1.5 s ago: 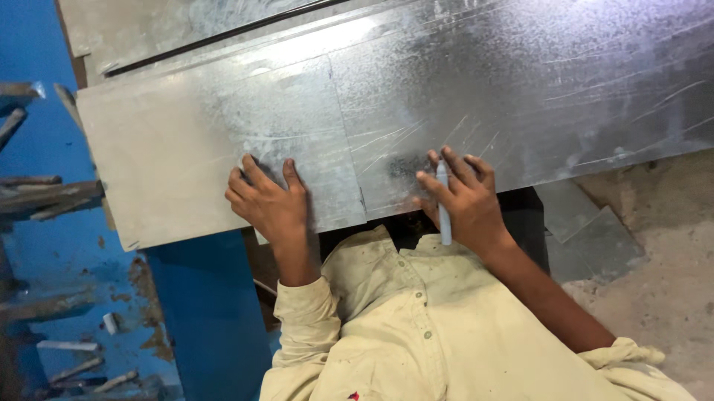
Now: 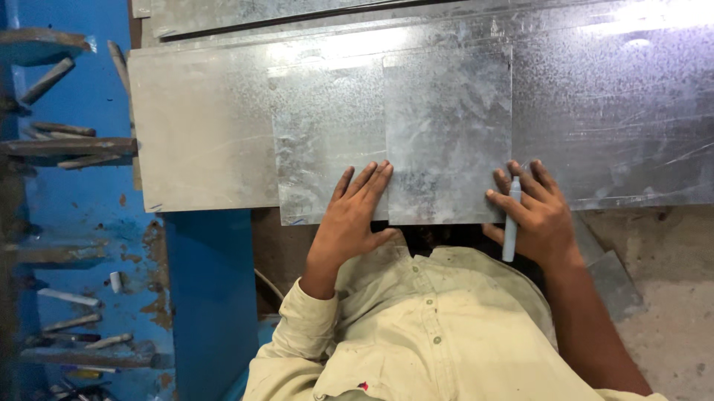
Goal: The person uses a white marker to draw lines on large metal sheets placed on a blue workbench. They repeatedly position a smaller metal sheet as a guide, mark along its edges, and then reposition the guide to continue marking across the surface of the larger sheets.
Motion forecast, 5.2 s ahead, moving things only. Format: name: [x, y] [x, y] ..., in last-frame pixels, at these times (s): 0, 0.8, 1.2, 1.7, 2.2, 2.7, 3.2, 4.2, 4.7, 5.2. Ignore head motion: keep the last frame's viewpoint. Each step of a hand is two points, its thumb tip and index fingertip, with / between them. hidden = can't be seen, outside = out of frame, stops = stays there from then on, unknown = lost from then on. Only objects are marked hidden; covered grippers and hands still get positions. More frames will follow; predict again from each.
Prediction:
white marker: [512, 219] [528, 217] [530, 214] [539, 221] [541, 218] [545, 221] [587, 211] [539, 49] outside [543, 28]
small rectangular metal sheet: [448, 136] [455, 128] [456, 125] [457, 124] [460, 122] [450, 125] [460, 118] [443, 109] [443, 104] [442, 103]
left hand: [394, 234]/[387, 167] [399, 218]/[383, 152] [399, 215]/[387, 151] [403, 215]/[384, 150] [405, 214]/[386, 150] [398, 211]/[393, 153] [407, 213]/[374, 140] [439, 148]/[455, 94] stops
right hand: [486, 221]/[492, 194] [492, 211]/[511, 187] [492, 210]/[511, 187] [504, 205]/[518, 194] [506, 203]/[520, 192] [521, 204]/[525, 196] [564, 187]/[560, 163] [527, 32]/[533, 49] outside [526, 11]/[534, 28]

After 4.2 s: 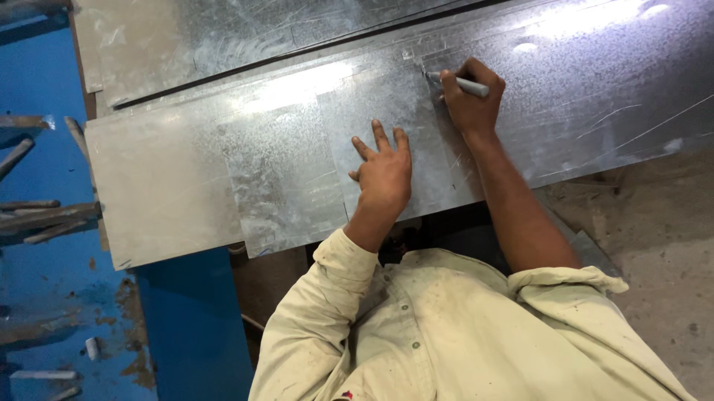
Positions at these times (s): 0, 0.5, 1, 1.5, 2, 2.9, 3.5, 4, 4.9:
white marker: [459, 82] [450, 31] [458, 65] [461, 70] [453, 75] [456, 75] [502, 189] [496, 190] [496, 193]
right hand: [445, 70]/[454, 83] [433, 31]/[444, 37] [440, 53]/[450, 66] [443, 56]/[451, 67] [437, 61]/[443, 68] [442, 61]/[451, 70] [483, 174]/[487, 178] [477, 176]/[479, 178] [477, 179]/[482, 175]

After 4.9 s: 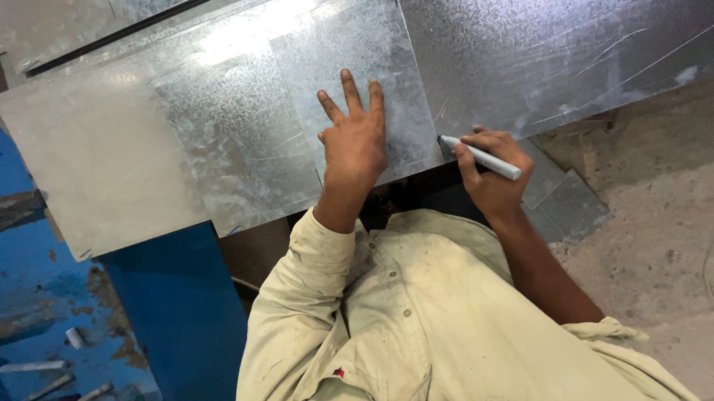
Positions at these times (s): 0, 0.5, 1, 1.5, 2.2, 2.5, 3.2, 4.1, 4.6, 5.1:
white marker: [481, 157] [481, 160] [595, 148] [536, 169] [416, 213] [418, 177] [477, 179] [503, 159] [499, 166] [496, 164]
small rectangular metal sheet: [355, 94] [353, 88] [384, 96] [384, 96] [384, 96] [299, 136] [407, 113] [417, 108] [419, 105] [415, 102]
long metal sheet: [441, 76] [441, 76] [419, 87] [404, 101] [310, 116] [384, 115] [380, 108] stops
left hand: [358, 146]/[371, 80] [360, 144]/[375, 88] [299, 218]/[301, 207] [250, 230]/[268, 230] [225, 148]/[169, 138] [299, 143]/[249, 138] [364, 233]/[339, 178] [384, 211]/[346, 150] [378, 210]/[342, 147] [375, 208]/[340, 148]
right hand: [460, 142]/[466, 137] [461, 141]/[467, 140] [566, 151]/[570, 135] [520, 149]/[524, 154] [381, 214]/[388, 207] [392, 186]/[394, 162] [458, 183]/[456, 165] [468, 186]/[485, 157] [459, 188]/[478, 159] [460, 192]/[479, 160]

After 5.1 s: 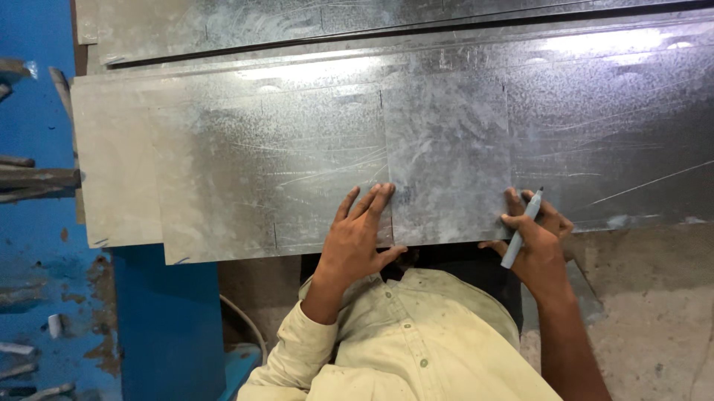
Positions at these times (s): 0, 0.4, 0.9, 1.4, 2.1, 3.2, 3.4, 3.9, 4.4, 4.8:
white marker: [522, 228] [525, 229] [534, 230] [540, 233] [531, 226] [539, 230] [542, 230] [540, 228] stops
small rectangular metal sheet: [447, 158] [451, 156] [448, 155] [449, 157] [429, 153] [451, 146] stops
left hand: [404, 247]/[386, 186] [405, 249]/[387, 185] [403, 249]/[383, 185] [397, 245]/[385, 191] [394, 238]/[379, 186] stops
right hand: [483, 248]/[506, 222] [484, 245]/[506, 221] [497, 242]/[511, 217] [508, 239]/[515, 223] [505, 230]/[509, 219] [511, 228]/[519, 224] stops

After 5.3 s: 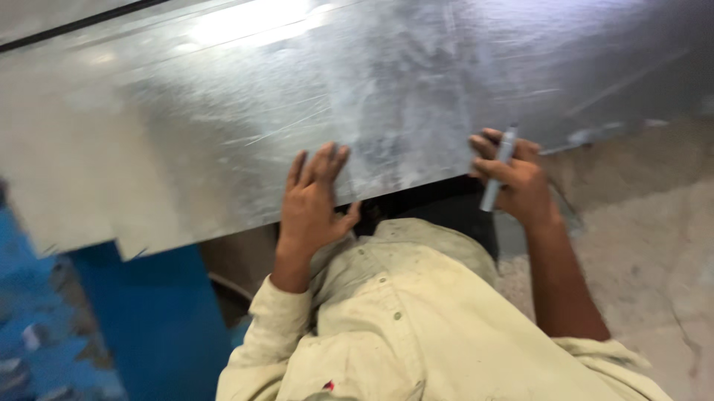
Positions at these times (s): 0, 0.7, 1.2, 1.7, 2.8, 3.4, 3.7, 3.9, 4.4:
white marker: [500, 168] [577, 131] [497, 16] [493, 14] [487, 16] [528, 109] [526, 159] [522, 158] [532, 171]
small rectangular metal sheet: [399, 106] [395, 97] [418, 84] [417, 81] [416, 78] [425, 78] [434, 77] [433, 74] [438, 68]
left hand: [356, 200]/[340, 147] [380, 203]/[334, 128] [406, 116]/[426, 46] [407, 110]/[429, 47] [412, 107]/[433, 44] [409, 105]/[434, 40] [400, 107]/[434, 37] [401, 106]/[434, 38] [404, 101]/[438, 32]
right hand: [473, 172]/[476, 162] [585, 112]/[557, 97] outside/[478, 9] outside/[476, 9] outside/[471, 4] [510, 90]/[514, 96] [509, 139]/[515, 143] [504, 139]/[509, 142] [513, 145]/[517, 150]

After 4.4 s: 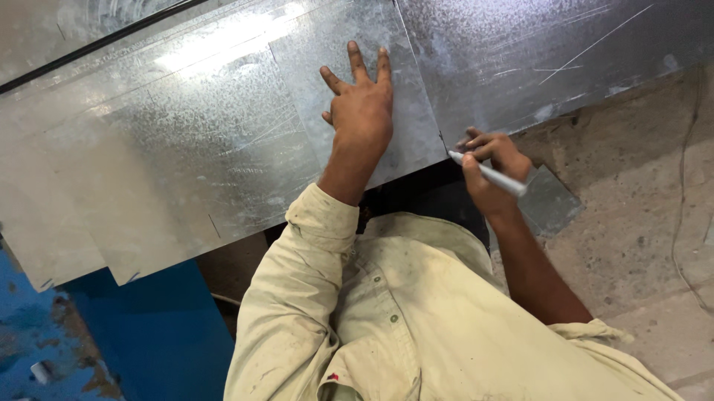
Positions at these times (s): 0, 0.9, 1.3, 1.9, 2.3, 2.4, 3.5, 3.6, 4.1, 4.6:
white marker: [488, 173] [501, 168] [506, 166] [437, 199] [433, 206] [426, 198] [439, 203] [439, 198] [440, 195] [441, 192]
small rectangular metal sheet: [358, 96] [131, 184] [131, 184] [131, 184] [131, 184] [131, 184] [284, 136] [281, 133] [279, 130] [275, 131]
long metal sheet: [374, 92] [276, 120] [308, 127] [291, 139] [282, 144] [271, 143] [248, 144] stops
left hand: [358, 117]/[381, 49] [208, 242]/[224, 241] [186, 258]/[194, 254] [111, 287]/[123, 285] [118, 294]/[108, 302] [161, 250]/[127, 253] [334, 227]/[297, 173] [334, 224]/[295, 168] [336, 219]/[294, 162] [333, 216]/[291, 162]

